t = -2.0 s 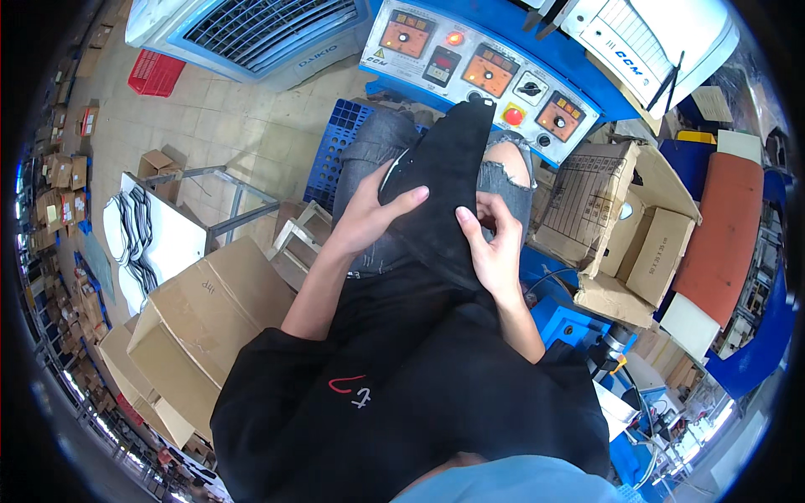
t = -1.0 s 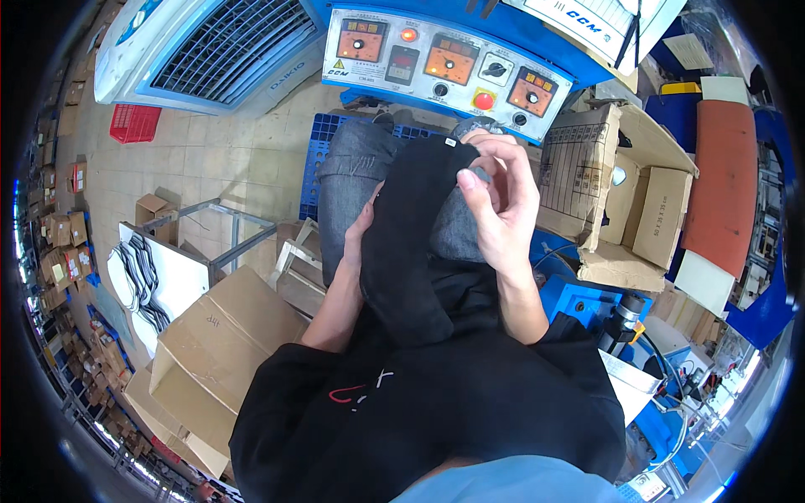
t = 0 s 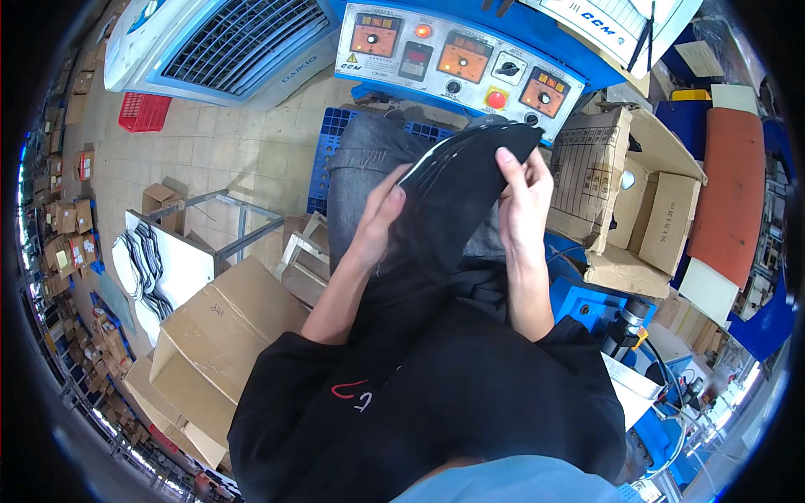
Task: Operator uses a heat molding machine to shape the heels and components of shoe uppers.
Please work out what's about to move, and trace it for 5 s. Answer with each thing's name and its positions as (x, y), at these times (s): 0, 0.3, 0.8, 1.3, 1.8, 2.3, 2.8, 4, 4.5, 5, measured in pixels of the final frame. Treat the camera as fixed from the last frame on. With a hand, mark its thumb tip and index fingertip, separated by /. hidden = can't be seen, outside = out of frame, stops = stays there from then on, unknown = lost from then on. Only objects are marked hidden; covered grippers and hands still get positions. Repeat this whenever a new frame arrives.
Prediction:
stack of black shoe uppers: (450, 199) (478, 169) (467, 166) (467, 170) (453, 168) (386, 178) (281, 31) outside outside outside
left hand: (407, 194)/(424, 169) (475, 254)/(482, 216) (455, 201)/(461, 190) (451, 199)/(451, 185) (427, 185)/(437, 181) (370, 175)/(369, 170) (280, 33)/(269, 29) (338, 31)/(335, 6) outside outside
right hand: (504, 152)/(506, 133) (538, 136)/(536, 124) (485, 154)/(488, 137) (465, 174)/(470, 155) (448, 170)/(454, 148) (407, 176)/(409, 188) (409, 183)/(414, 189) (404, 184)/(412, 188) stops

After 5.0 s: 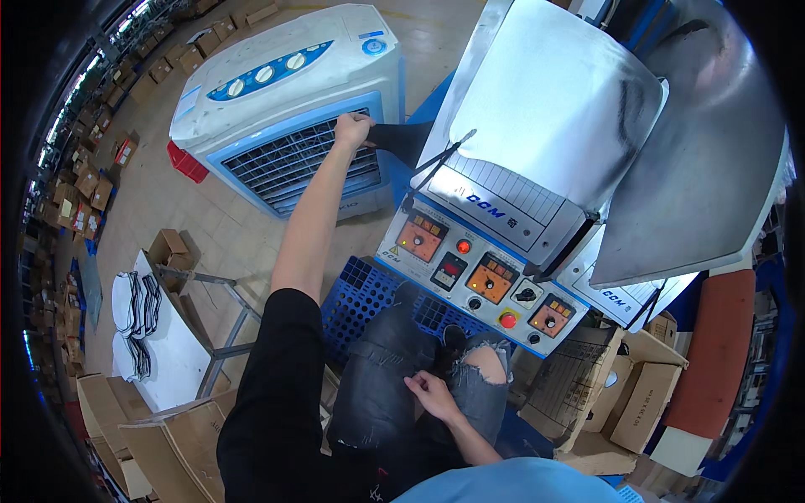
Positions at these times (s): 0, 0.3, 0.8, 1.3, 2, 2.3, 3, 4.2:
white-lined shoe upper piece: hidden hidden (607, 372) (607, 372) (598, 369) (607, 386) (680, 389) (520, 478)
left hand: (376, 121)/(373, 122) (380, 120)/(374, 122) (327, 307)/(330, 301) (339, 316)/(337, 312) (332, 332)/(328, 332) (330, 334)/(326, 335) (331, 304)/(330, 310) (513, 450)/(517, 413)
right hand: (409, 380)/(415, 386) (408, 378)/(414, 384) (457, 375)/(459, 376) (599, 371)/(601, 372) (605, 373)/(603, 371) (623, 375)/(623, 376) (718, 375)/(717, 371) (544, 483)/(551, 460)

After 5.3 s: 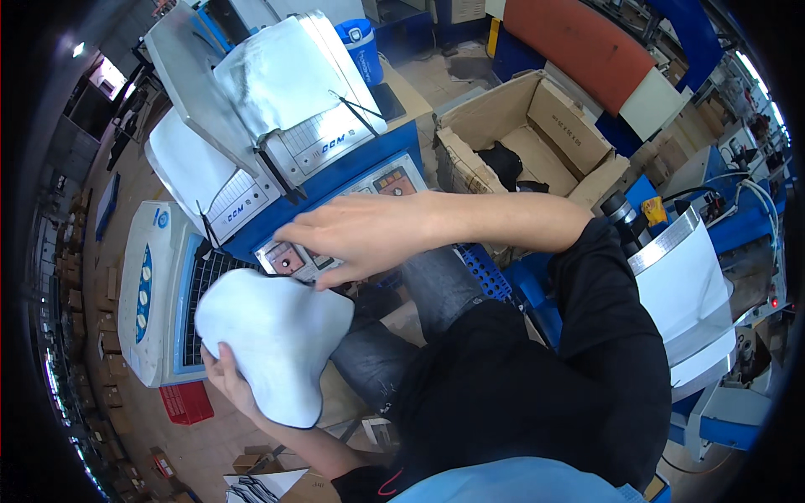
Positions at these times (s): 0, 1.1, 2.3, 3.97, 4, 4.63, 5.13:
white-lined shoe upper piece: (277, 340) (306, 243) (290, 192) (251, 107) (252, 104) (251, 102) (253, 94)
left hand: (223, 343)/(219, 325) (258, 210)/(270, 213) (249, 161)/(248, 156) (205, 75)/(210, 72) (206, 74)/(212, 70) (221, 78)/(231, 77) (235, 66)/(245, 70)
right hand: (329, 285)/(290, 243) (269, 185)/(270, 186) (271, 139)/(277, 136) (226, 56)/(231, 57) (227, 55)/(231, 56) (244, 67)/(247, 71) (250, 62)/(254, 67)

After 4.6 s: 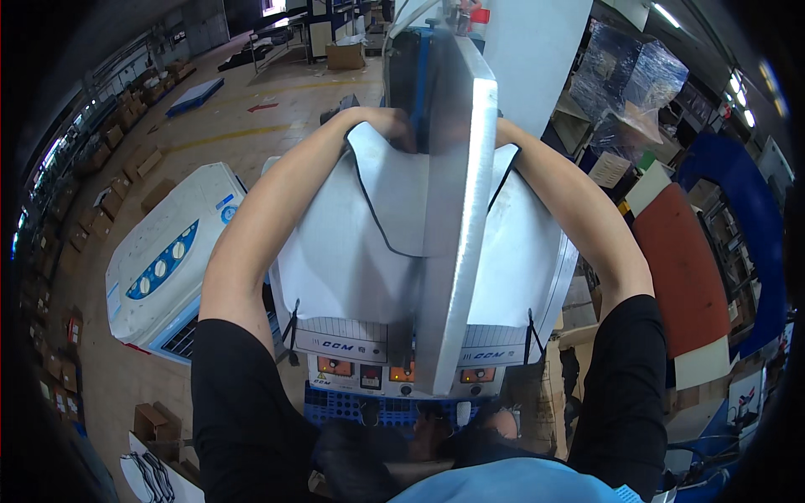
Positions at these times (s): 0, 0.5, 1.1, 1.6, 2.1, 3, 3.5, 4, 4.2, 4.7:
white-lined shoe upper piece: (415, 195) (417, 182) (420, 184) (406, 181) (425, 166) (395, 255) (360, 300) stops
left hand: (406, 141)/(415, 148) (422, 132)/(428, 144) (427, 146)/(434, 144) (408, 150)/(417, 144) (430, 134)/(426, 137) (409, 199)/(411, 170) (313, 449)/(304, 445) (355, 493)/(361, 497) (355, 492)/(362, 497) (349, 496)/(359, 501)
right hand: (441, 157)/(437, 158) (454, 160)/(450, 164) (453, 161)/(452, 164) (441, 157)/(440, 159) (446, 158)/(438, 156) (478, 188)/(474, 160) (460, 373)/(457, 355) (417, 430)/(419, 427) (419, 433)/(425, 428) (394, 432)/(397, 430)

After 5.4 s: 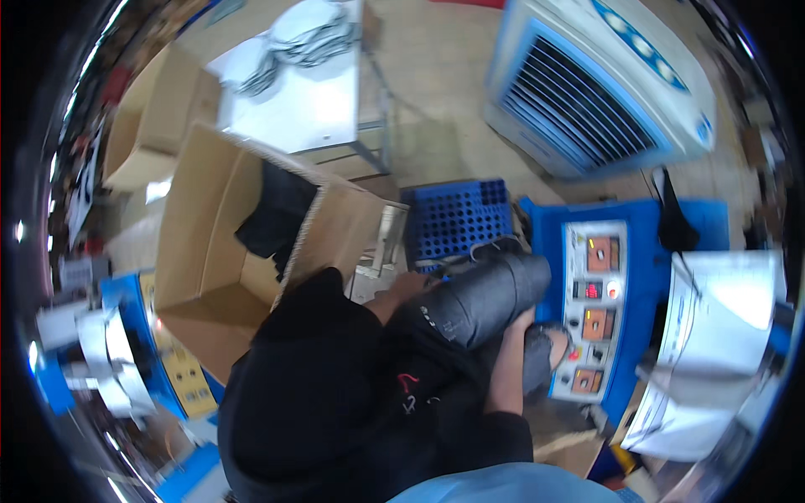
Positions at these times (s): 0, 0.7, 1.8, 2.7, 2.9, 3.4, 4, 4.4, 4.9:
left hand: (433, 284)/(423, 282) (442, 242)/(443, 238) (524, 267)/(535, 260) (522, 306)/(522, 296) (523, 315)/(524, 304) stops
right hand: (527, 298)/(522, 291) (509, 296)/(505, 297) (500, 332)/(503, 331) (484, 286)/(487, 283) (494, 281)/(505, 282) (506, 293)/(503, 291) (504, 300)/(502, 296) stops

